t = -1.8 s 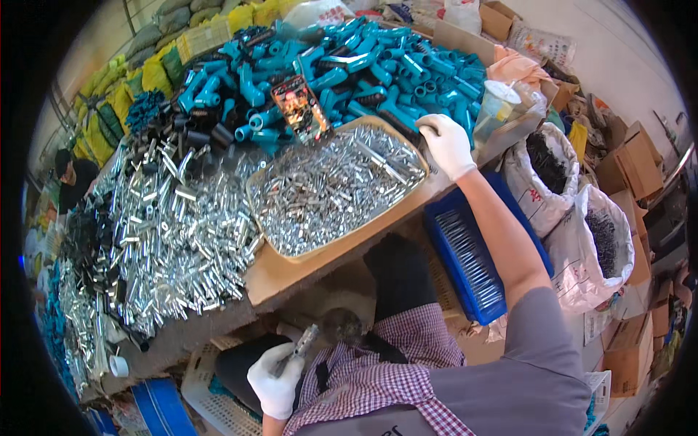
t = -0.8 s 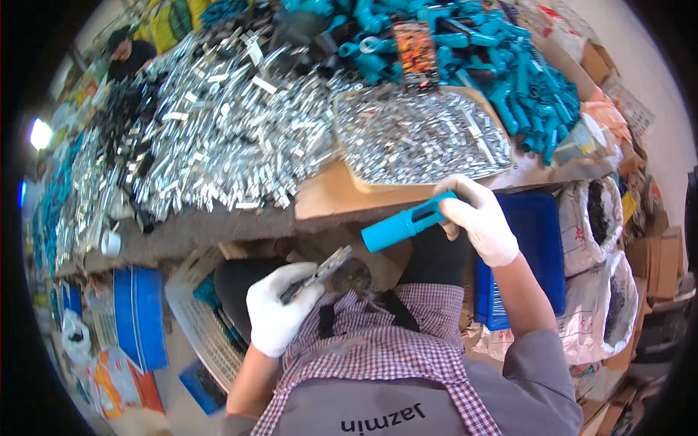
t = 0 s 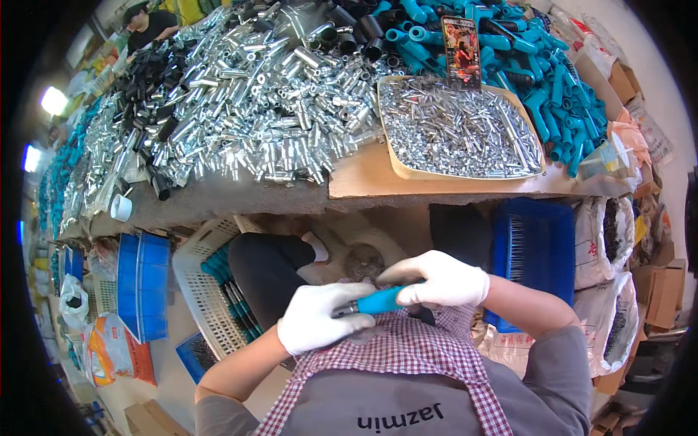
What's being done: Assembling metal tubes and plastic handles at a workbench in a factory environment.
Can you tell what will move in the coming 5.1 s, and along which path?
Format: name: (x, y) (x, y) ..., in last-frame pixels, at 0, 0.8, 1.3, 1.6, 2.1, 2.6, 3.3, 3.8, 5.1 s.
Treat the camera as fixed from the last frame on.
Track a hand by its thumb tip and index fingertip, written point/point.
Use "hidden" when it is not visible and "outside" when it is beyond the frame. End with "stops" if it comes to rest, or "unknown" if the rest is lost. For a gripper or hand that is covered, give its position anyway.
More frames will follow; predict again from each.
slotted steel tube: (347, 310) (381, 270) (382, 274) (371, 268) hidden hidden hidden hidden hidden
teal slotted plastic sleeve: (382, 301) (380, 274) (381, 277) (369, 271) (349, 287) (384, 296) (384, 270) (375, 269) (361, 275)
left hand: (374, 325)/(371, 289) (378, 299)/(376, 263) (378, 301)/(374, 265) (368, 294)/(364, 263) (365, 297)/(364, 269) (371, 314)/(373, 283) (364, 294)/(369, 262) (366, 290)/(365, 257) (365, 293)/(363, 236)
right hand: (399, 302)/(386, 282) (459, 149)/(459, 149) (455, 133)/(459, 132) (412, 223)/(413, 218) (376, 288)/(377, 280) (382, 294)/(391, 301) (411, 214)/(413, 198) (436, 149)/(444, 144) (379, 288)/(373, 264)

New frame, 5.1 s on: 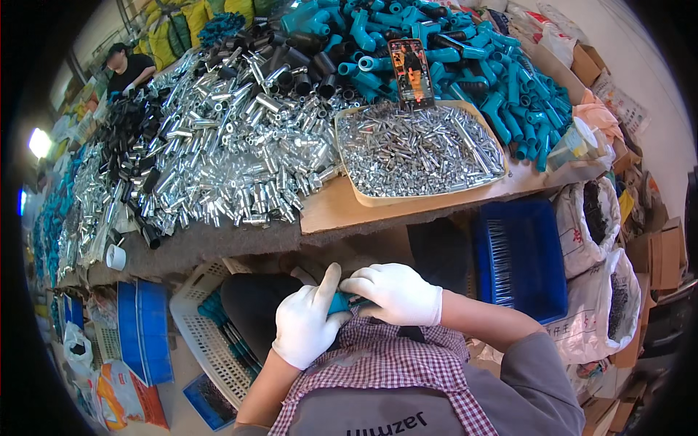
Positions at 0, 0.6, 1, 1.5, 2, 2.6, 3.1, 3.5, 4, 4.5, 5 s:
slotted steel tube: hidden hidden hidden hidden hidden (315, 334) (322, 322) (311, 320) (297, 317) (289, 320) (321, 342)
teal slotted plastic sleeve: (340, 302) (355, 291) (338, 275) (335, 285) (341, 283) (333, 279) (324, 266) (322, 266) (292, 260) (280, 263) (339, 289)
black grip sleeve: hidden hidden hidden hidden hidden hidden hidden hidden hidden (337, 73) (373, 218)
left hand: (348, 318)/(335, 266) (349, 314)/(342, 285) (331, 295)/(329, 276) (327, 305)/(328, 286) (333, 304)/(333, 284) (324, 298)/(327, 279) (317, 284)/(323, 263) (323, 291)/(315, 265) (277, 287)/(293, 258) (264, 279)/(288, 258) (325, 303)/(341, 283)
right hand: (359, 311)/(349, 291) (389, 171)/(395, 168) (414, 163)/(410, 163) (312, 191)/(308, 180) (384, 169)/(391, 166) (392, 158)/(397, 154) (339, 267)/(344, 252) (328, 276)/(337, 262) (295, 258)/(302, 237) (336, 89)/(346, 76) (393, 224)/(365, 200)

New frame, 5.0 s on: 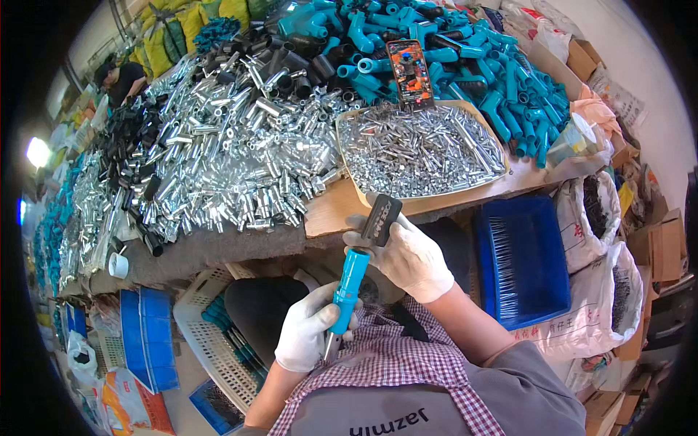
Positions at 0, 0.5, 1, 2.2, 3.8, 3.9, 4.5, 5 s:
slotted steel tube: (332, 344) (339, 336) (368, 333) hidden hidden hidden hidden hidden
teal slotted plastic sleeve: (348, 291) (345, 280) (376, 297) (370, 275) (386, 281) (387, 280) (349, 290) (320, 316)
black grip sleeve: (381, 220) (384, 240) (385, 268) (368, 279) (388, 279) (389, 279) (352, 288) (338, 298)
metal coil spring: hidden hidden hidden (520, 170) (417, 256) (418, 255) (382, 259) hidden
teal and black pistol-grip handle: hidden hidden hidden hidden (498, 110) (495, 105) (433, 220) (390, 264)
left hand: (336, 306)/(348, 285) (343, 300)/(344, 280) (373, 291)/(373, 270) (383, 297)/(361, 267) (401, 308)/(382, 260) (401, 307)/(386, 260) (373, 316)/(344, 268) (348, 320)/(329, 280)
right hand: (400, 226)/(371, 202) (401, 235)/(385, 217) (387, 266)/(376, 238) (517, 171)/(519, 161) (483, 131)/(497, 118) (486, 122)/(503, 112) (429, 233)/(429, 179) (404, 268)/(375, 228)

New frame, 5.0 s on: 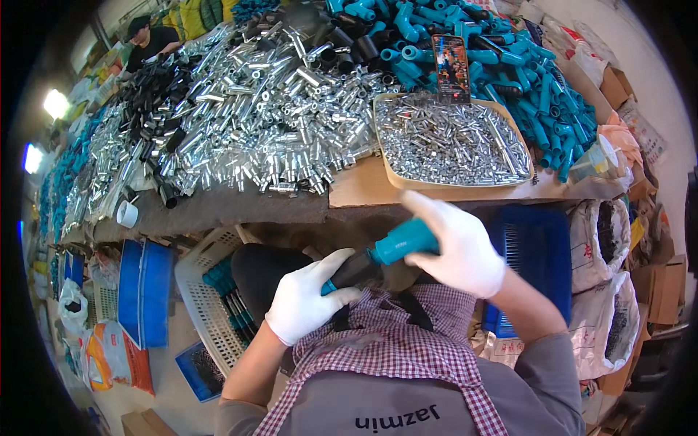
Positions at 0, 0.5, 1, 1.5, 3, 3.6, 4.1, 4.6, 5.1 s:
teal slotted plastic sleeve: (330, 286) (311, 335) (317, 302) hidden hidden hidden hidden hidden hidden
black grip sleeve: (352, 270) (352, 317) (348, 298) (345, 267) (342, 307) (285, 253) (262, 267) (280, 264) (339, 271)
teal and black pistol-grip handle: (412, 240) (412, 255) (402, 295) (420, 271) (371, 297) (367, 234) (289, 217) (311, 217) (401, 256)
left hand: (358, 294)/(346, 251) (338, 328)/(359, 315) (344, 322)/(352, 292) (325, 283)/(332, 247) (333, 312)/(329, 298) (293, 255)/(286, 238) (286, 272)/(276, 266) (303, 271)/(294, 262) (336, 280)/(332, 260)
right hand: (423, 250)/(402, 203) (409, 308)/(380, 309) (410, 295)/(379, 286) (422, 228)/(386, 229) (381, 285)/(369, 271) (420, 286)/(409, 209) (506, 232)/(524, 212) (488, 100)/(472, 84) (449, 59)/(444, 44)

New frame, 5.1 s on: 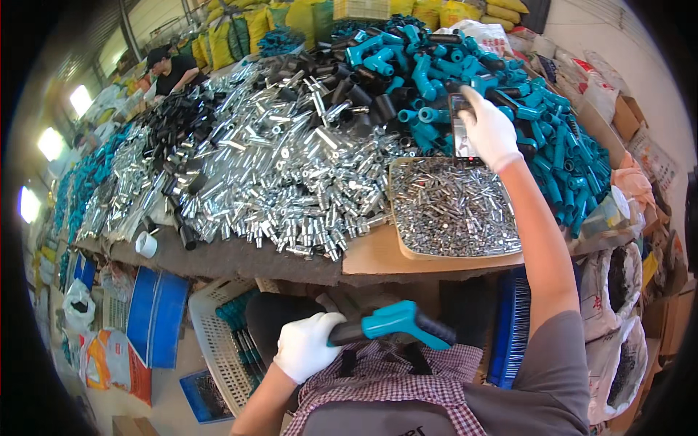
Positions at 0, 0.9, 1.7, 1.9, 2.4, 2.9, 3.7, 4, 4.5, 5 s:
slotted steel tube: hidden (387, 285) (370, 349) (358, 339) (380, 346) (377, 342) (453, 322) hidden hidden hidden
teal slotted plastic sleeve: hidden (397, 310) hidden hidden hidden hidden (418, 335) (387, 330) (360, 336) hidden
black grip sleeve: (347, 332) (405, 338) hidden hidden hidden hidden (377, 350) (367, 347) (346, 348) hidden
teal and black pistol-grip handle: (406, 324) (422, 365) (405, 365) (404, 369) (426, 377) (427, 371) (329, 367) hidden hidden hidden
stepped metal nozzle: hidden (372, 205) (350, 344) (330, 324) (366, 337) (354, 326) (477, 310) hidden hidden hidden
left hand: (343, 339)/(341, 322) (369, 210)/(370, 200) (340, 352)/(356, 344) (333, 347)/(335, 314) (372, 349)/(375, 334) (359, 339)/(361, 318) (340, 375)/(343, 351) (366, 361)/(374, 331) (353, 355)/(347, 337) (369, 339)/(357, 330)
right hand: (461, 122)/(457, 105) (392, 318)/(385, 284) (383, 356)/(368, 354) (378, 352)/(365, 352) (396, 354)/(379, 362) (397, 351)/(382, 359) (515, 272)/(497, 296) (384, 299)/(384, 303) (351, 328)/(356, 335) (354, 303)/(352, 301)

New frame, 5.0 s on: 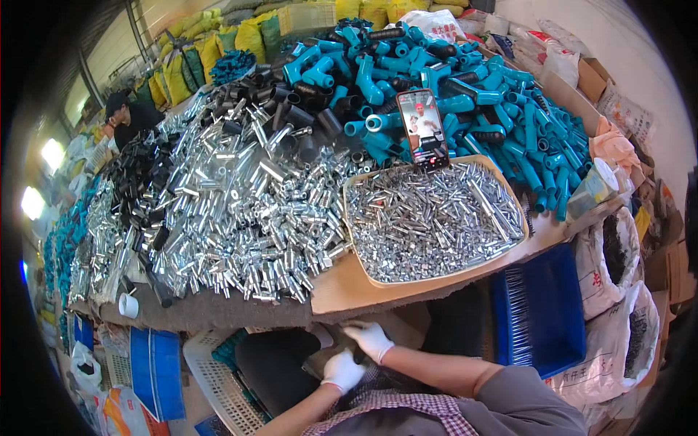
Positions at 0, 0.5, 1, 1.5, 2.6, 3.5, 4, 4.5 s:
slotted steel tube: hidden hidden hidden hidden hidden (231, 354) (285, 365) hidden
teal slotted plastic sleeve: hidden hidden hidden hidden hidden (238, 361) (294, 375) hidden
black grip sleeve: hidden hidden hidden hidden hidden (247, 368) (303, 386) hidden
stepped metal nozzle: hidden hidden hidden hidden hidden (223, 348) (274, 353) hidden
left hand: (367, 361)/(353, 353) (370, 362)/(364, 360) (374, 355)/(366, 348) (374, 354)/(367, 344) (373, 353)/(368, 347) (273, 406)/(262, 394) (314, 392)/(315, 394) (263, 373)/(260, 376)
right hand: (344, 328)/(343, 325) (355, 333)/(355, 330) (359, 328)/(361, 324) (362, 325)/(360, 320) (362, 322)/(360, 320) (388, 327)/(383, 326) (404, 332)/(401, 329) (366, 345)/(356, 344)

